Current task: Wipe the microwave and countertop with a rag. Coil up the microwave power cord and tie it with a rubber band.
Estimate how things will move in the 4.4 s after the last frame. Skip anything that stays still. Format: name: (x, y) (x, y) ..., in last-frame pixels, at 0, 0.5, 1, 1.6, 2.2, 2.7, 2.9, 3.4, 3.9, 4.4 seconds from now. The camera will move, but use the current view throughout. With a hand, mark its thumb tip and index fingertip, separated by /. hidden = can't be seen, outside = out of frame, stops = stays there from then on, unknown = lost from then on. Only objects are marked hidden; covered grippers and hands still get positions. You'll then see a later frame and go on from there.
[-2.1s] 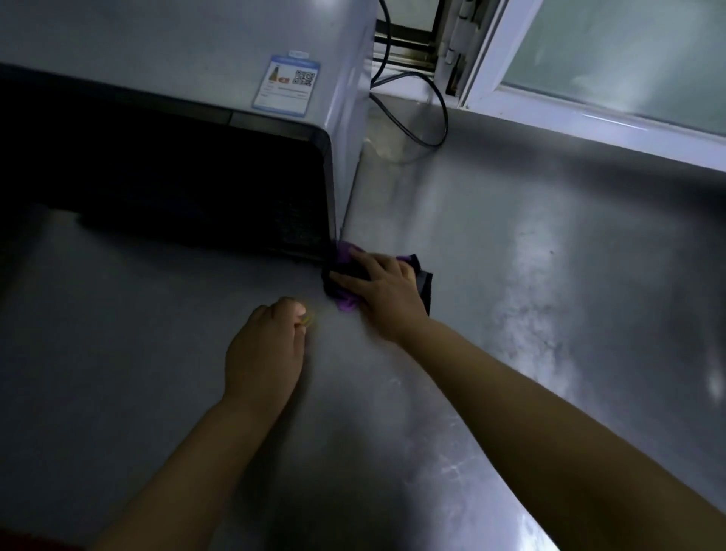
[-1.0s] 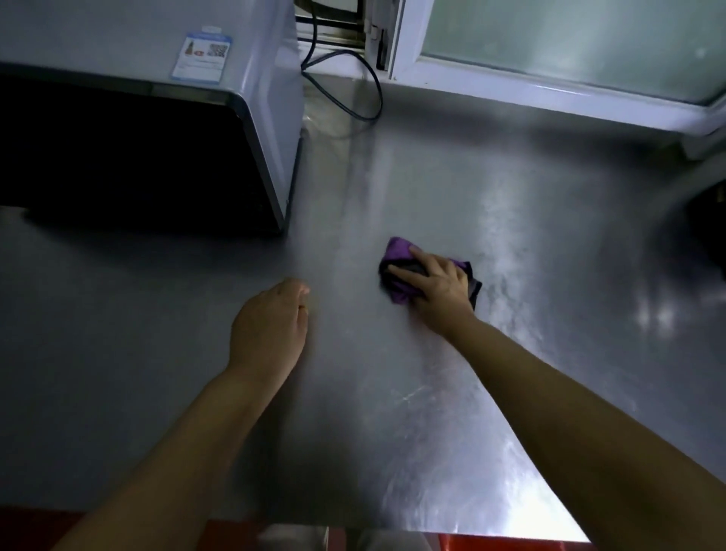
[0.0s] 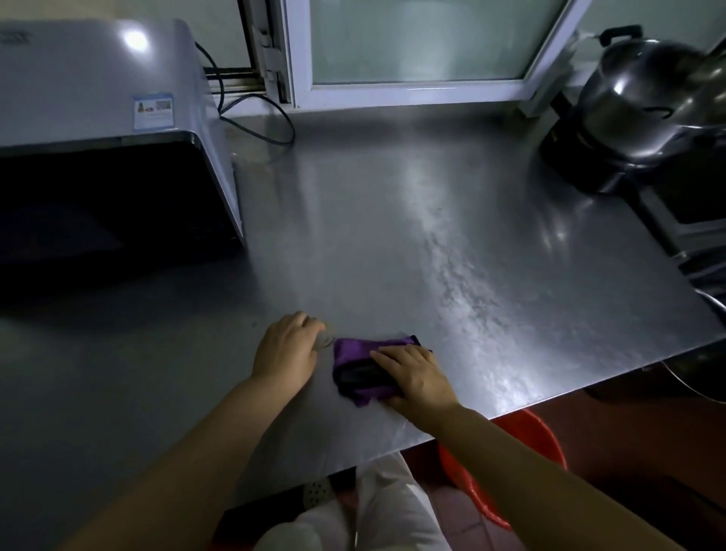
purple rag with black trim: (377, 367) (398, 399) (473, 406) (639, 466) (548, 377) (483, 366) (514, 300) (483, 367) (463, 365) (463, 365)
left hand: (302, 364)/(313, 344) (334, 394)/(349, 372) (393, 422)/(414, 402) (550, 413)/(563, 398) (545, 374)/(557, 329) (470, 331)/(461, 324) (494, 289)/(490, 284) (463, 413)/(475, 406) (418, 362)/(433, 366) (288, 220)/(299, 214)
right hand: (381, 402)/(372, 354) (418, 426)/(398, 399) (500, 440)/(481, 407) (663, 491)/(670, 461) (561, 380)/(558, 350) (515, 347)/(497, 325) (559, 309)/(540, 283) (517, 432)/(503, 412) (476, 389)/(471, 379) (358, 215)/(347, 213)

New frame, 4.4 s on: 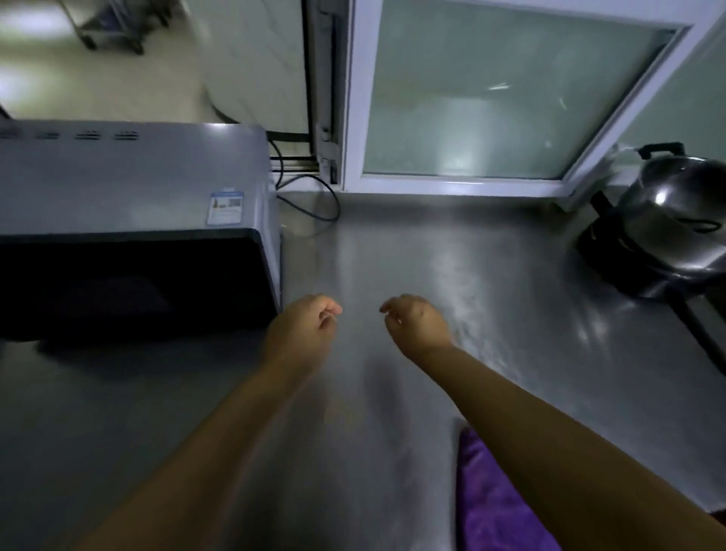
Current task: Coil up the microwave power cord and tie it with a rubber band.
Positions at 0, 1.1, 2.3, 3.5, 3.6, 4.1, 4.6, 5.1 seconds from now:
black microwave power cord: (305, 194) (311, 187) (374, 223) (380, 192) (384, 188) (395, 263) (416, 282) (371, 282)
left hand: (327, 316)/(337, 310) (321, 240)/(331, 240) (270, 199)/(275, 209) (297, 229)/(315, 232) (302, 218)/(320, 212) (344, 269)/(367, 237) (293, 250)/(295, 258) (339, 223)/(342, 227)
right hand: (393, 311)/(382, 306) (335, 182)/(330, 192) (397, 255)/(389, 255) (397, 198)/(383, 211) (396, 193)/(379, 206) (363, 202)/(365, 207) (376, 231)/(387, 224) (298, 260)/(302, 247)

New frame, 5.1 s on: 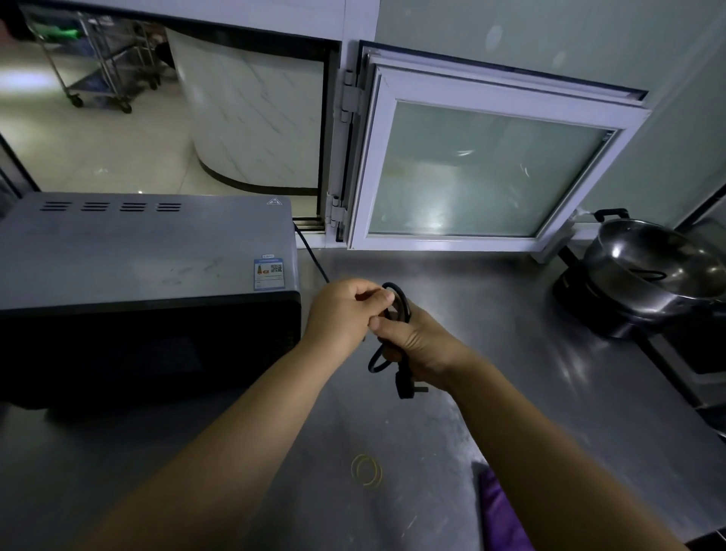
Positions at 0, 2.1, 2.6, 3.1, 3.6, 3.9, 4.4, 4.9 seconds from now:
black microwave power cord: (394, 335) (372, 289) (386, 280) (395, 273) (383, 251) (384, 247) (385, 244) (389, 239)
left hand: (389, 291)/(390, 294) (354, 296)/(361, 293) (351, 264)/(379, 241) (370, 261)/(375, 247) (359, 241)/(361, 242) (356, 253)/(361, 245) (360, 253)/(367, 244) (376, 248)/(372, 239)
right hand: (363, 325)/(360, 312) (354, 279)/(350, 278) (354, 276)/(354, 272) (369, 268)/(365, 259) (388, 275)/(375, 255) (386, 267)/(382, 223) (388, 254)/(390, 232) (388, 240)/(390, 238)

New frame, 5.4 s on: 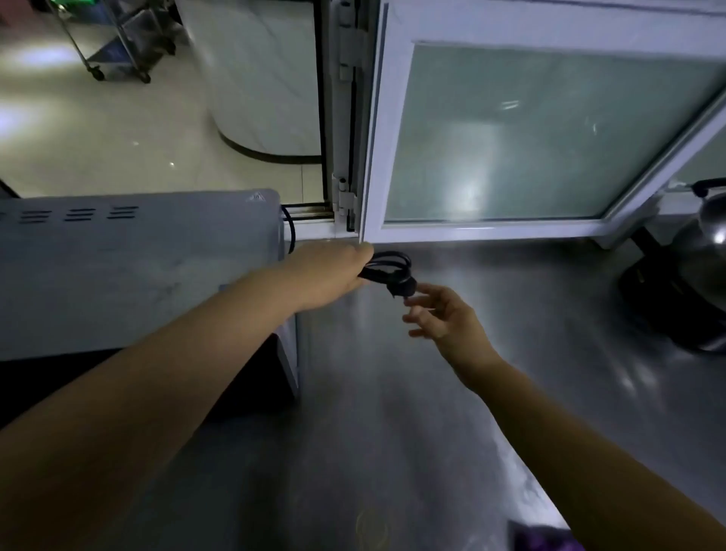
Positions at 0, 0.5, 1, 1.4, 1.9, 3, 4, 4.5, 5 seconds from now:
black microwave power cord: (383, 270) (362, 315) (364, 305) (364, 307) (365, 304) (363, 303) (356, 230) (352, 221) (348, 240)
yellow rubber band: (371, 528) (371, 528) (373, 506) (428, 408) (439, 335) (359, 288) (365, 260) (354, 255) (332, 245)
left hand: (367, 276)/(355, 265) (341, 312)/(338, 301) (342, 306)/(340, 294) (339, 306)/(338, 301) (343, 303)/(340, 294) (348, 294)/(387, 251) (349, 250)/(354, 231) (348, 246)/(357, 208) (344, 263)/(355, 224)
right hand: (409, 310)/(413, 289) (381, 501)/(375, 489) (382, 497)/(389, 501) (434, 395)/(453, 399) (437, 341)/(449, 334) (345, 301)/(367, 266) (377, 311)/(375, 322) (389, 273)/(385, 299) (384, 276)/(380, 234)

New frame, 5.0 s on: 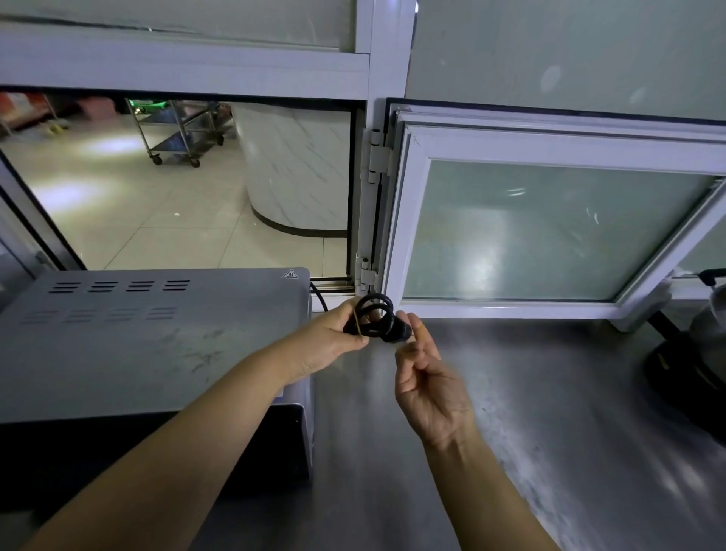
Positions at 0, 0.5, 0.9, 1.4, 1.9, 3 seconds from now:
black microwave power cord: (372, 319) (392, 357) (400, 379) (402, 380) (411, 391) (327, 382)
yellow rubber band: (361, 326) (384, 362) (399, 379) (396, 376) (395, 383) (326, 380)
left hand: (368, 340)/(379, 305) (370, 346)/(391, 336) (367, 359)/(391, 350) (389, 373)/(405, 339) (399, 383)/(406, 368) (281, 345)/(286, 329)
right hand: (406, 356)/(401, 316) (428, 355)/(397, 345) (408, 360)/(399, 370) (423, 353)/(402, 372) (411, 381)/(409, 381) (325, 392)/(339, 392)

